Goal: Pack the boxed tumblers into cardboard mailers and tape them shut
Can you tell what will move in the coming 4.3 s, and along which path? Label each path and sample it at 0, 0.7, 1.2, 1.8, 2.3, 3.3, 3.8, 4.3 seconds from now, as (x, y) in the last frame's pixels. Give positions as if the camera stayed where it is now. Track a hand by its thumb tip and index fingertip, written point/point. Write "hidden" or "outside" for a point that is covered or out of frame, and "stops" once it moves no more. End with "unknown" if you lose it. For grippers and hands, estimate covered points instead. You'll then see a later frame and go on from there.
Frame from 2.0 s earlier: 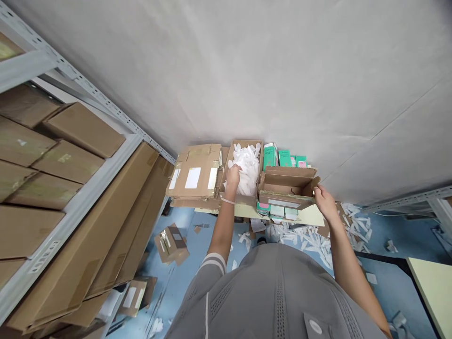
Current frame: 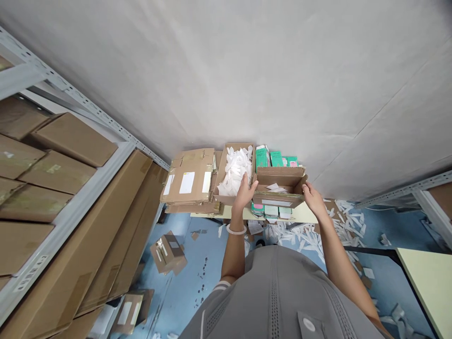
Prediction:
open brown cardboard mailer: (280, 187) (290, 188) (335, 208) outside outside outside outside hidden
handful of white paper strips: (277, 188) (282, 190) (322, 208) outside outside outside outside outside
left hand: (257, 181)/(249, 172) (264, 181)/(265, 175) (306, 191)/(308, 184) outside/(444, 263) unknown
right hand: (303, 185)/(302, 181) (318, 197)/(316, 190) (373, 233)/(369, 224) outside outside outside outside unknown

